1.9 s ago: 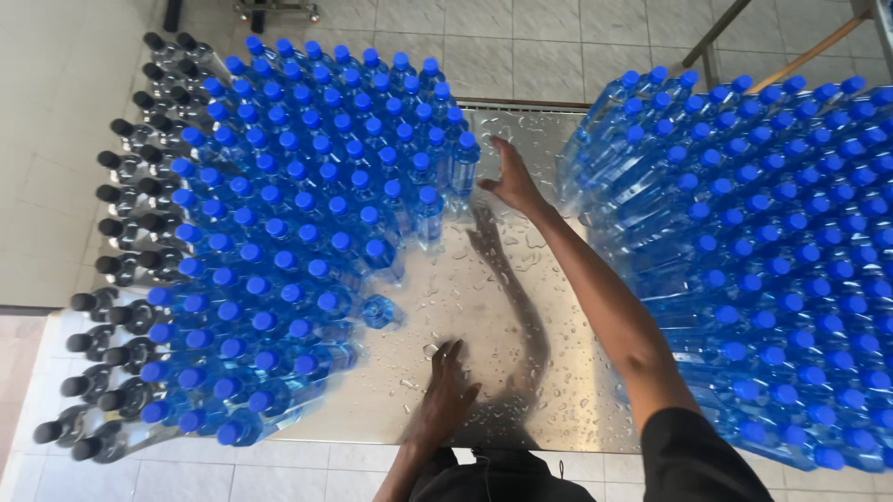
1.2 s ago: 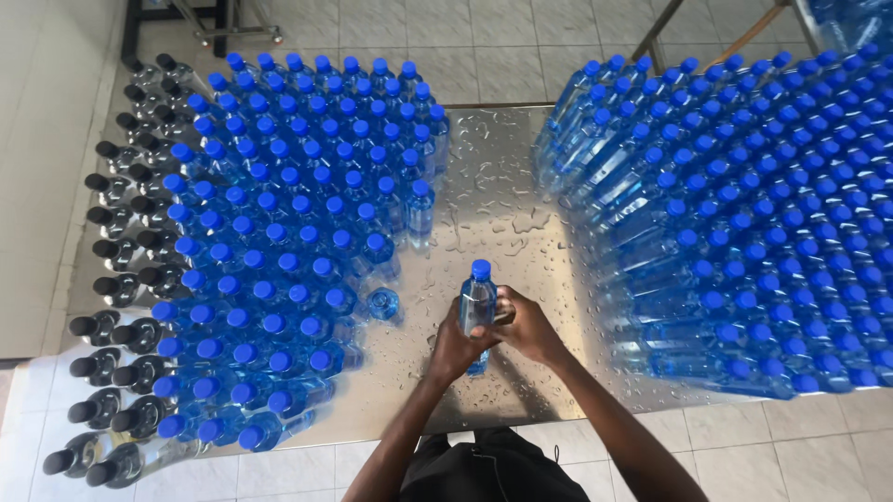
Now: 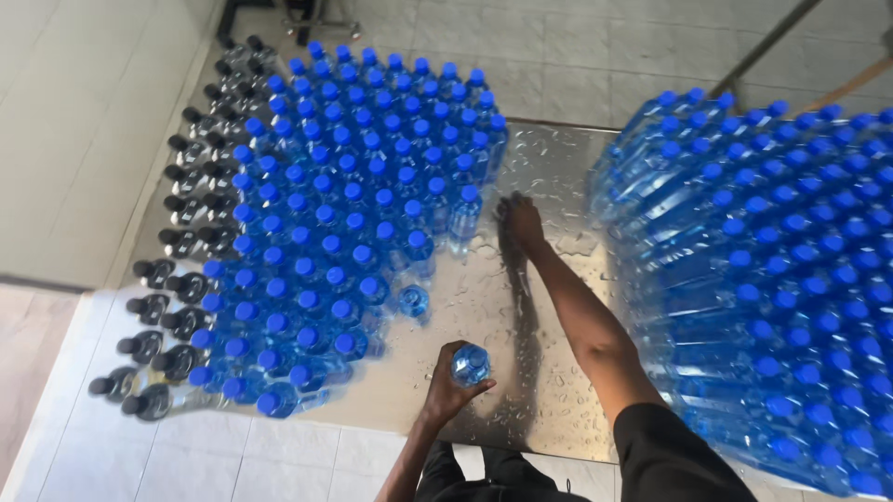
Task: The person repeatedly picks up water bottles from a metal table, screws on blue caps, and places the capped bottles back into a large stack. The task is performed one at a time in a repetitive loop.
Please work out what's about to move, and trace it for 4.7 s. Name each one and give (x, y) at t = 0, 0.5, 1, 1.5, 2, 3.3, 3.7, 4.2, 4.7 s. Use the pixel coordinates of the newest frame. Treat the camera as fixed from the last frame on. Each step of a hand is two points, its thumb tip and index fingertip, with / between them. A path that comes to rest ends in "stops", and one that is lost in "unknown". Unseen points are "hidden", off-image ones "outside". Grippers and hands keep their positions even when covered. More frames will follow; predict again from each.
blue plastic water bottle: (469, 367) (422, 374) (432, 346) (461, 328) (465, 327) (461, 331) stops
blue bottle cap: (480, 288) (444, 304) hidden hidden hidden hidden hidden (437, 347) (365, 381)
uncapped blue water bottle: (412, 301) (412, 301) (478, 311) (510, 368) (513, 364) (507, 345) (466, 279) (460, 273) (460, 273)
left hand: (493, 382)/(467, 343) (448, 382)/(420, 354) (458, 359)/(429, 328) (478, 342)/(453, 310) (481, 343)/(457, 310) (477, 347)/(453, 313) stops
right hand: (506, 213)/(501, 198) (437, 314)/(440, 287) (459, 323)/(481, 291) (506, 384)/(517, 344) (510, 381)/(521, 341) (503, 365)/(513, 328) (448, 287)/(478, 258) (501, 312)/(497, 291) (439, 342)/(445, 311)

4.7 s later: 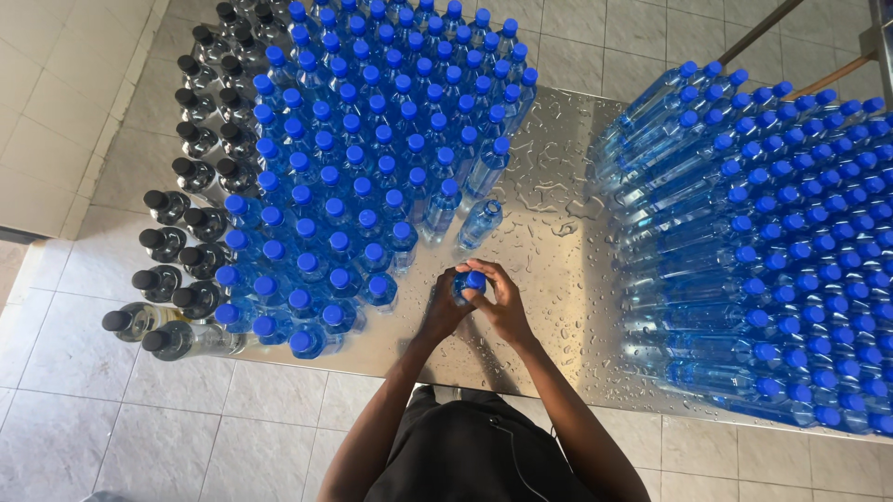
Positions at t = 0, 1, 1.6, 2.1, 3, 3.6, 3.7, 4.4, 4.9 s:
blue plastic water bottle: (467, 289) (464, 290) (484, 311) (506, 355) (595, 301) (636, 180) (645, 169) hidden hidden
blue bottle cap: (476, 282) (471, 282) (505, 307) (558, 335) (652, 291) (657, 162) hidden hidden hidden
blue-capped water bottle: (486, 170) (486, 170) (486, 170) (486, 170) (486, 170) (486, 170) (486, 170) (520, 213) (511, 317)
left hand: (486, 300)/(465, 270) (486, 300)/(465, 270) (489, 335)/(490, 290) (527, 380)/(536, 332) (605, 318)/(610, 284) (603, 271)/(590, 219) (567, 304)/(554, 270) (509, 310)/(489, 278) (531, 330)/(514, 309)
right hand: (464, 287)/(468, 259) (469, 276)/(458, 271) (505, 314)/(501, 289) (553, 334)/(559, 321) (647, 276)/(656, 299) (650, 165)/(657, 156) (654, 157)/(667, 144) (502, 226)/(519, 196) (549, 293)/(534, 302)

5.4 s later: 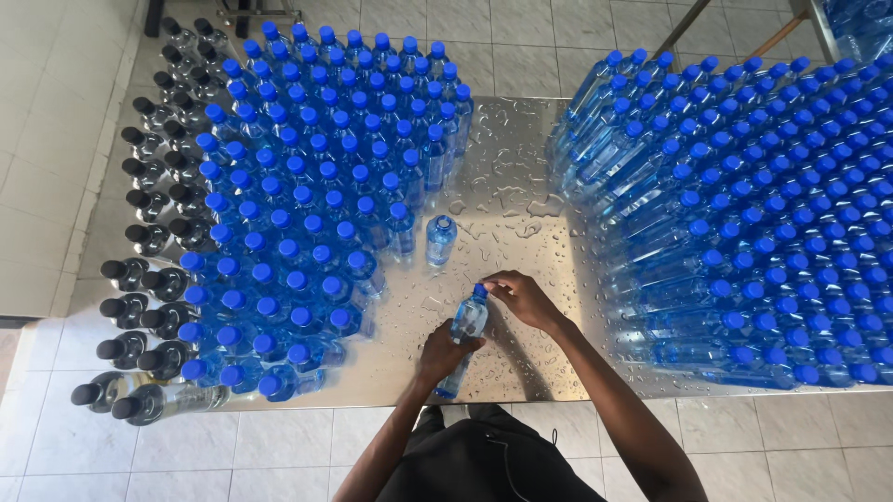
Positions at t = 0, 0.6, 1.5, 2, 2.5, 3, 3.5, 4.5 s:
blue-capped water bottle: (463, 335) (469, 331) (481, 360) (517, 333) (515, 354) (530, 362) (554, 314) (601, 167)
left hand: (484, 336)/(466, 327) (496, 350)/(471, 312) (504, 387)/(509, 342) (525, 362)/(523, 314) (538, 385)/(538, 349) (538, 389)/(558, 359) (556, 330)/(557, 294) (457, 374)/(443, 347)
right hand: (487, 281)/(480, 280) (489, 290)/(486, 282) (518, 338)/(540, 344) (549, 324)/(555, 311) (551, 332)/(558, 325) (568, 365)/(571, 339) (587, 288)/(600, 306) (595, 173)/(617, 143)

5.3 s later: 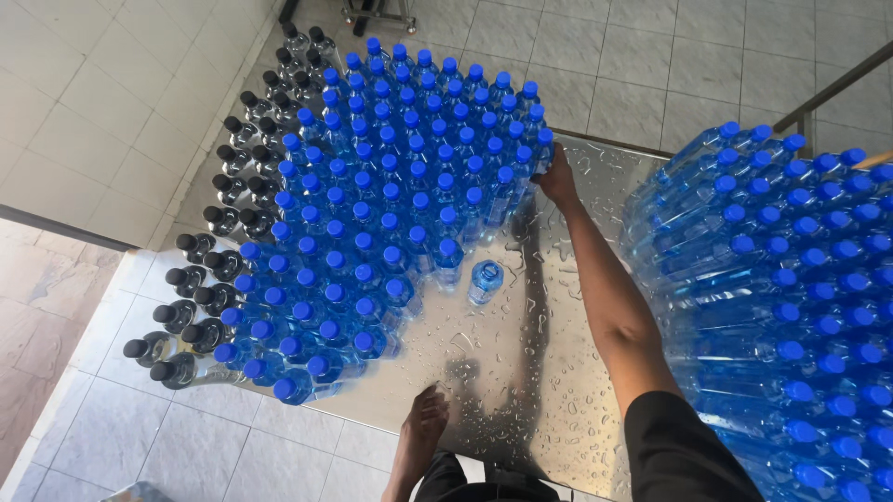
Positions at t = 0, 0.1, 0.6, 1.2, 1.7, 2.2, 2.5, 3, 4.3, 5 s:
blue-capped water bottle: (539, 158) (545, 169) (536, 357) (512, 374) (510, 379) (521, 382) (521, 384) (483, 368) (514, 449) (589, 419)
left hand: (446, 417)/(437, 386) (448, 420)/(444, 389) (567, 386)/(546, 334) (534, 379)/(521, 365) (536, 387)/(523, 371) (529, 430)/(530, 355) (536, 409)/(531, 357) (505, 376)/(488, 359) (509, 486)/(549, 448) (599, 450)/(607, 401)
right hand: (527, 178)/(544, 145) (530, 183)/(552, 153) (545, 356)/(546, 350) (579, 364)/(573, 352) (573, 360)/(566, 348) (568, 370)/(562, 338) (566, 382)/(557, 348) (583, 390)/(587, 378) (565, 458)/(576, 432) (640, 403)/(638, 417)

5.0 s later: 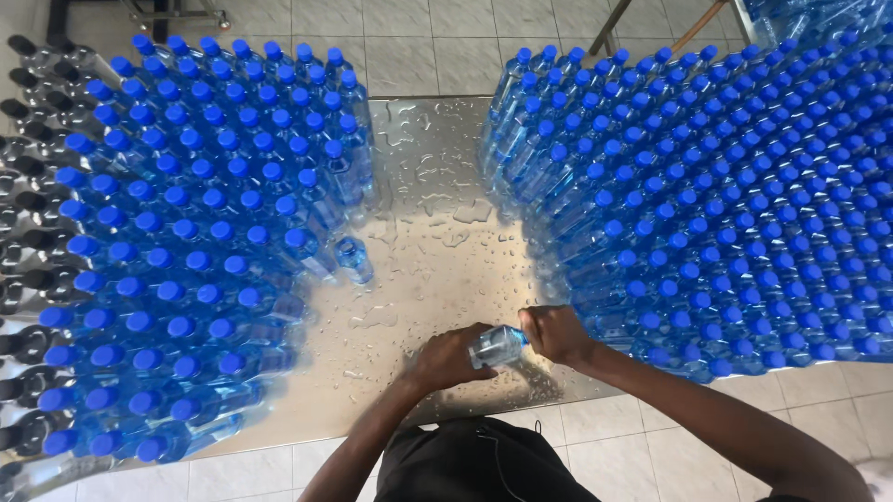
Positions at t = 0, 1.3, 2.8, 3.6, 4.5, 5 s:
blue-capped water bottle: (310, 254) (310, 254) (379, 355) (387, 361) (433, 362) (494, 334)
left hand: (493, 374)/(491, 329) (382, 405)/(363, 375) (400, 346)/(398, 352) (417, 391)/(401, 335) (440, 381)/(440, 347) (502, 356)/(496, 319)
right hand: (519, 320)/(524, 332) (375, 298)/(365, 277) (436, 325)/(449, 297) (411, 345)/(398, 315) (477, 328)/(494, 353) (533, 303)/(543, 324)

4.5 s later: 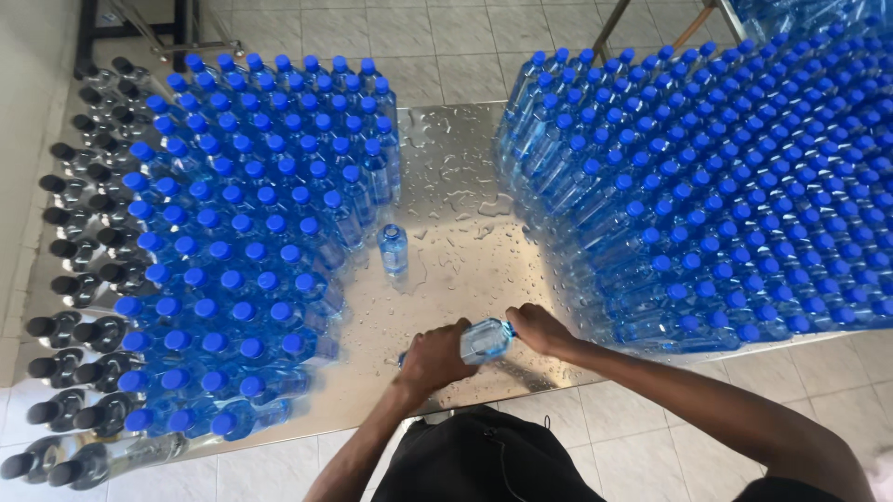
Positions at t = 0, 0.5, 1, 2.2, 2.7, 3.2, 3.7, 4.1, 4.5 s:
blue-capped water bottle: (467, 346) (521, 319) (560, 244) hidden hidden hidden hidden hidden hidden
blue-capped water bottle: (320, 294) (320, 294) (320, 294) (397, 334) (442, 350) (445, 393) (483, 338) (516, 314) (568, 252)
left hand: (474, 365)/(471, 334) (531, 341)/(522, 305) (557, 281)/(536, 232) (436, 357)/(399, 319) (451, 376)/(447, 333) (446, 423)/(463, 407) (484, 361)/(488, 323) (517, 335)/(516, 296) (532, 316)/(525, 262)
right hand: (505, 314)/(522, 338) (557, 289)/(567, 309) (565, 219)/(571, 211) (426, 346)/(420, 326) (467, 328)/(471, 318) (491, 368)/(496, 361) (527, 313)/(538, 333) (550, 287)/(559, 308) (579, 239)/(589, 228)

